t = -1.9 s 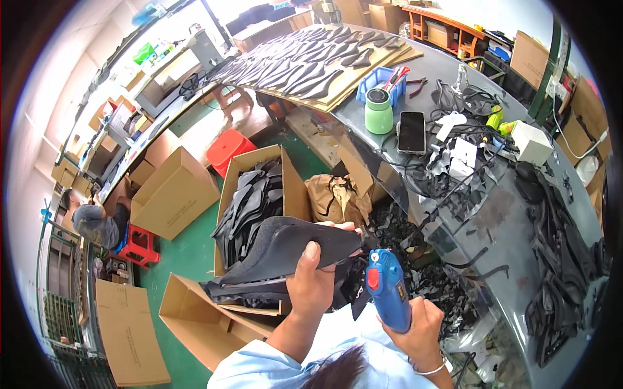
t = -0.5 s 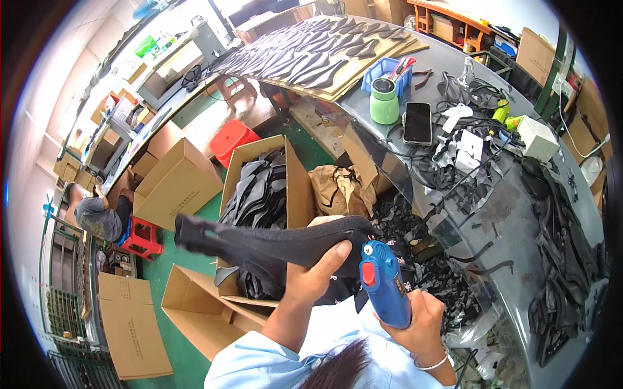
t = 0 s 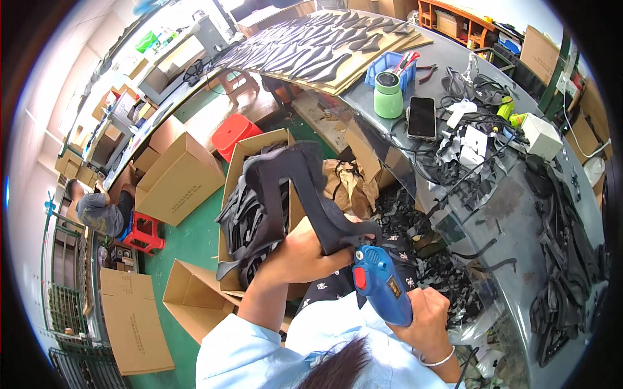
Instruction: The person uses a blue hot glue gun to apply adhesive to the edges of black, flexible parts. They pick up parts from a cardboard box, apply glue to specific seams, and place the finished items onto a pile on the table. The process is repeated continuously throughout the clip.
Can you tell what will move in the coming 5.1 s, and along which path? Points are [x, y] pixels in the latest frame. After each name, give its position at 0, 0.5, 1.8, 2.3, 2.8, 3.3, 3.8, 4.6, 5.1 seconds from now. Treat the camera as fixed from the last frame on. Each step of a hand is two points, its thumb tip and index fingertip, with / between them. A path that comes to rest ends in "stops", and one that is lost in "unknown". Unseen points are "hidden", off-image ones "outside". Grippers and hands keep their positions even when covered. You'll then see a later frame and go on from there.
blue electric hand tool: [383, 283] [381, 287] [381, 281] [388, 283] [379, 289] [369, 284] [375, 276] stops
black forked saddle cover: [302, 194] [327, 241] [299, 269] [268, 243] [265, 231] [284, 224] [292, 226] [300, 248] [319, 246]
left hand: [348, 249]/[361, 231] [375, 255]/[383, 242] [335, 243]/[335, 219] [337, 247]/[348, 233] [344, 260]/[357, 247] [350, 255]/[362, 236] [312, 215]/[301, 188] [333, 236]/[321, 210] [346, 246]/[353, 225]
right hand: [385, 311]/[410, 309] [369, 328]/[402, 314] [374, 319]/[407, 308] [395, 309]/[415, 306] [392, 312]/[411, 310] [377, 314]/[397, 307] [381, 309]/[399, 300] [378, 309]/[397, 298] [385, 306]/[404, 303]

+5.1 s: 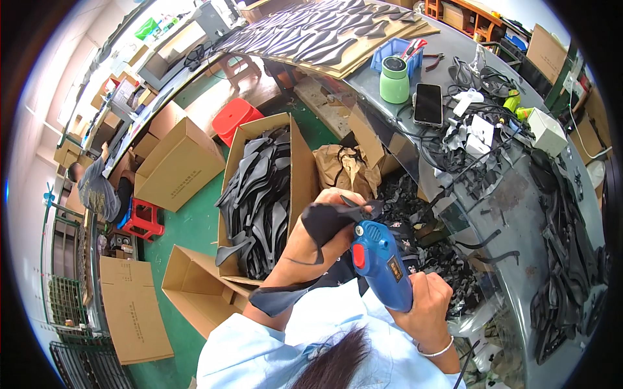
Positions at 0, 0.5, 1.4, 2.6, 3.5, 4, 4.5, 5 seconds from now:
blue electric hand tool: [382, 264] [407, 240] [400, 255] [396, 270] [383, 270] [386, 270] [474, 299] [508, 301]
black forked saddle cover: [323, 229] [356, 265] [310, 212] [291, 210] [227, 320] hidden hidden hidden
left hand: [351, 229]/[360, 207] [368, 283]/[386, 248] [312, 233]/[320, 208] [320, 220]/[319, 199] [221, 317]/[225, 319] [261, 264]/[258, 260] [534, 234]/[526, 218] [493, 178]/[488, 175]
right hand: [389, 293]/[409, 291] [387, 284]/[413, 269] [381, 294]/[416, 287] [405, 293]/[420, 295] [374, 304]/[400, 295] [381, 303]/[409, 295] [443, 308]/[461, 313] [481, 301]/[487, 305]

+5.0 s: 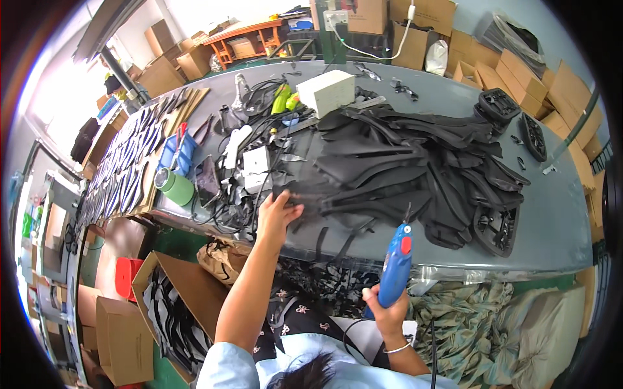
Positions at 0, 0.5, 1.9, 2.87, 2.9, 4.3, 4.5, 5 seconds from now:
blue electric hand tool: [396, 265] [373, 234] [397, 207] [367, 202] [374, 201] [257, 267] [247, 285] [237, 342]
black forked saddle cover: [355, 201] [301, 237] [293, 210] [281, 213] [269, 211] [231, 336] [196, 323] [173, 315]
left hand: [287, 192]/[286, 192] [262, 251]/[264, 240] [253, 236]/[255, 229] [243, 238]/[246, 231] [228, 233]/[231, 226] [202, 328]/[200, 322] [184, 328]/[182, 316] [180, 340]/[173, 329]
right hand: [364, 292]/[377, 287] [338, 264]/[357, 255] [376, 233]/[387, 221] [351, 237]/[370, 225] [357, 235]/[376, 225] [260, 314]/[264, 287] [252, 334]/[263, 310] [252, 369]/[261, 351]

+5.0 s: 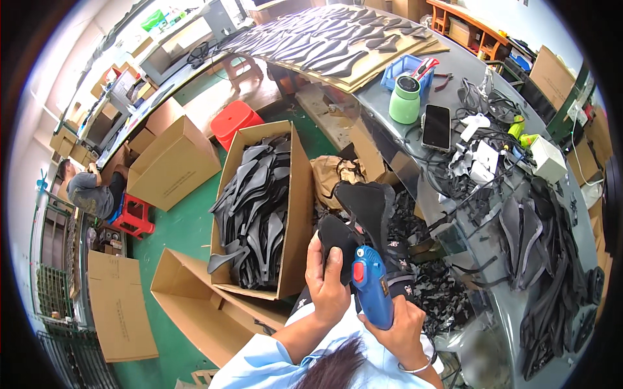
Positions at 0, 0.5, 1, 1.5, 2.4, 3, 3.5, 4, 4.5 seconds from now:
blue electric hand tool: [372, 286] [375, 283] [446, 236] [447, 238] [387, 286] [390, 290] [389, 290] [388, 291] [383, 297]
black forked saddle cover: [355, 219] [373, 221] [388, 298] [357, 280] [292, 269] [282, 259] [279, 262] [278, 261] [299, 203]
left hand: [337, 249]/[333, 229] [353, 263]/[347, 240] [353, 261]/[367, 261] [361, 278]/[389, 254] [312, 265]/[338, 227] [329, 251]/[347, 228] [335, 251]/[332, 224] [355, 255]/[358, 235] [347, 266]/[366, 250]
right hand: [359, 319]/[390, 312] [364, 317]/[395, 309] [411, 282]/[432, 262] [400, 285]/[424, 262] [374, 320]/[407, 314] [388, 320]/[410, 314] [386, 322]/[411, 316] [378, 325]/[408, 319] [384, 328]/[407, 321]

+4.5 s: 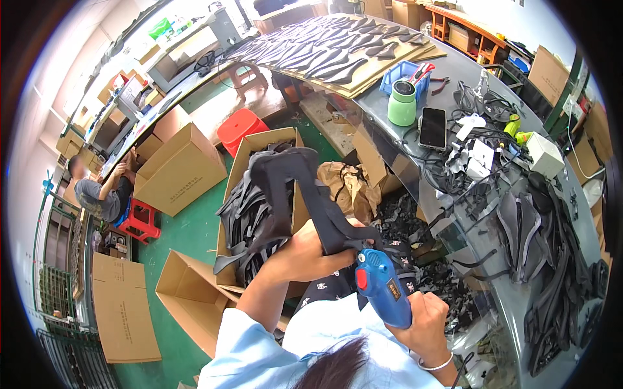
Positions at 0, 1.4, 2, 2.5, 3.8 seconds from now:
black forked saddle cover: [302, 194] [303, 260] [303, 268] [286, 254] [298, 223]
left hand: [347, 253]/[364, 237] [325, 225]/[324, 204] [339, 247]/[338, 219] [346, 253]/[355, 236] [353, 254]/[364, 221]
right hand: [384, 317]/[407, 309] [363, 326]/[396, 309] [374, 324]/[408, 313] [386, 320]/[416, 311] [382, 317]/[404, 313]

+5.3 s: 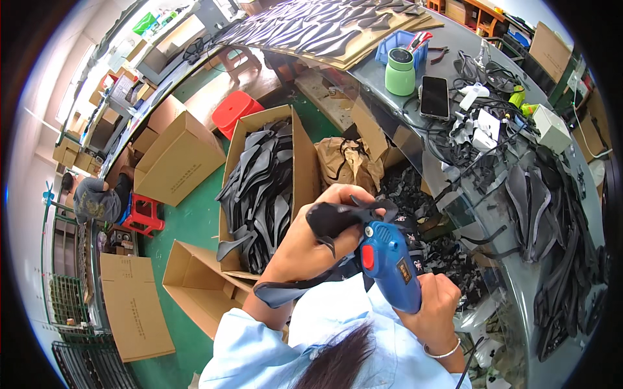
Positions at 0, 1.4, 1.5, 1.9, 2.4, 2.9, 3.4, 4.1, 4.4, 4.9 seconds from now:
blue electric hand tool: [390, 265] [469, 206] [450, 209] [400, 254] [401, 259] [390, 266] [384, 269] [384, 268] [438, 273] [471, 282]
black forked saddle cover: [331, 226] [380, 245] [354, 233] [308, 212] [302, 204] [289, 201] [227, 281] hidden hidden hidden
left hand: [357, 234]/[367, 203] [395, 272]/[401, 235] [368, 245]/[382, 223] [321, 234]/[327, 202] [321, 226]/[333, 196] [338, 235]/[343, 210] [224, 286]/[226, 286] [262, 268]/[263, 265] [441, 208]/[441, 208] [506, 179]/[500, 183]
right hand: [396, 294]/[418, 293] [420, 246]/[439, 233] [407, 255]/[433, 244] [379, 294]/[416, 283] [399, 288]/[423, 284] [401, 288]/[415, 286] [382, 301]/[408, 288] [383, 298]/[409, 288] [417, 299]/[444, 295] [440, 298]/[458, 300]

